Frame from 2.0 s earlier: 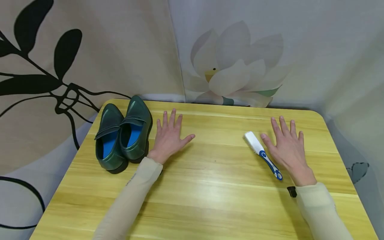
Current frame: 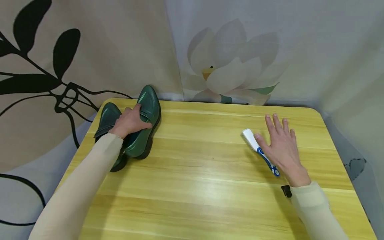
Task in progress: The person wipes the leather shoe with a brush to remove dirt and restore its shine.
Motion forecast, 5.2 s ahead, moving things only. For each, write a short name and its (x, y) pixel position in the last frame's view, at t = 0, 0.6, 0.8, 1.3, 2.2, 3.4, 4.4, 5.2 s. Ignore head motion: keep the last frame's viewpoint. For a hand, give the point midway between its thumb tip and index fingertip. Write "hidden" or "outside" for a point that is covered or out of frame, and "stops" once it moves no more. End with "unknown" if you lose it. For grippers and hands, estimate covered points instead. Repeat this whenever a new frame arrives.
green leather loafer: (145, 122) (175, 122) (183, 125) (194, 129) (202, 135) (202, 134) (218, 135) (234, 138)
white and blue shoe brush: (260, 151) (260, 151) (260, 151) (260, 151) (260, 151) (260, 151) (281, 142) (275, 144)
left hand: (143, 114) (174, 117) (183, 120) (196, 125) (198, 130) (177, 131) (190, 130) (208, 131)
right hand: (258, 125) (212, 132) (203, 134) (204, 132) (209, 137) (235, 133) (276, 135) (266, 135)

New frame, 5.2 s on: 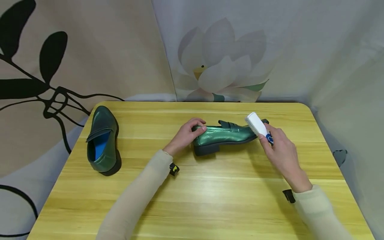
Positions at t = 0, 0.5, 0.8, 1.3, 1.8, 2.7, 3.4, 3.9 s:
green leather loafer: (229, 135) (229, 135) (228, 133) (228, 133) (228, 135) (222, 129) stops
white and blue shoe brush: (267, 136) (221, 156) (211, 146) (210, 139) (236, 138) (236, 145) stops
right hand: (259, 130) (214, 153) (208, 144) (210, 137) (233, 134) (227, 142) (231, 141) (225, 143)

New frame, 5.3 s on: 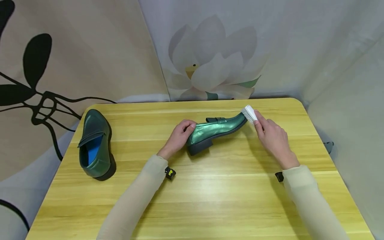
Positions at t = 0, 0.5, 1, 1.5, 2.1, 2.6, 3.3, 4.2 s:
white and blue shoe brush: (257, 123) (256, 126) (261, 115) (250, 136) (234, 146) (235, 140) (218, 145) (230, 142)
right hand: (251, 116) (250, 122) (255, 110) (241, 130) (226, 143) (227, 138) (211, 142) (220, 140)

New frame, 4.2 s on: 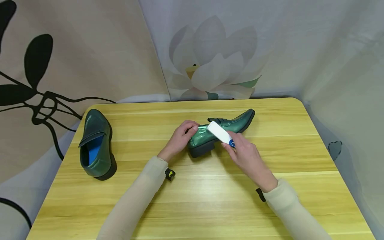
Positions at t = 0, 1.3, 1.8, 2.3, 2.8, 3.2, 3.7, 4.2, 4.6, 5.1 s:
white and blue shoe brush: (230, 141) (244, 138) (228, 147) (240, 141) (253, 133) (240, 142) (261, 132) (254, 133) (249, 137) (264, 120)
right hand: (220, 140) (235, 136) (221, 145) (232, 140) (244, 130) (234, 139) (253, 129) (246, 130) (243, 133) (256, 116)

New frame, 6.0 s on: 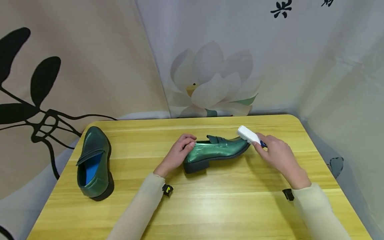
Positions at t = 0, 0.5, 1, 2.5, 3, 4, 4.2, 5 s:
white and blue shoe brush: (259, 142) (265, 141) (257, 153) (269, 144) (265, 146) (216, 168) (227, 165) (219, 158)
right hand: (252, 139) (257, 138) (249, 151) (260, 140) (256, 143) (209, 166) (218, 164) (213, 157)

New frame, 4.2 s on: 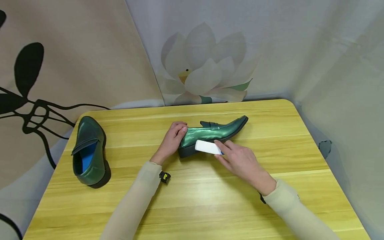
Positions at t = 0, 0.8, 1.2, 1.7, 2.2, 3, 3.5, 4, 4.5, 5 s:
green leather loafer: (211, 134) (212, 134) (212, 136) (213, 137) (214, 139) (214, 139) (208, 124) stops
white and blue shoe brush: (220, 151) (212, 144) (243, 137) (246, 139) (262, 129) (269, 132) (272, 130) (269, 130) (265, 131) (260, 133)
left hand: (184, 129) (185, 131) (185, 131) (186, 132) (189, 134) (188, 135) (187, 124) (187, 131) (192, 126) (193, 125)
right hand: (212, 149) (206, 143) (235, 134) (238, 135) (254, 125) (261, 128) (264, 125) (260, 125) (257, 126) (252, 129)

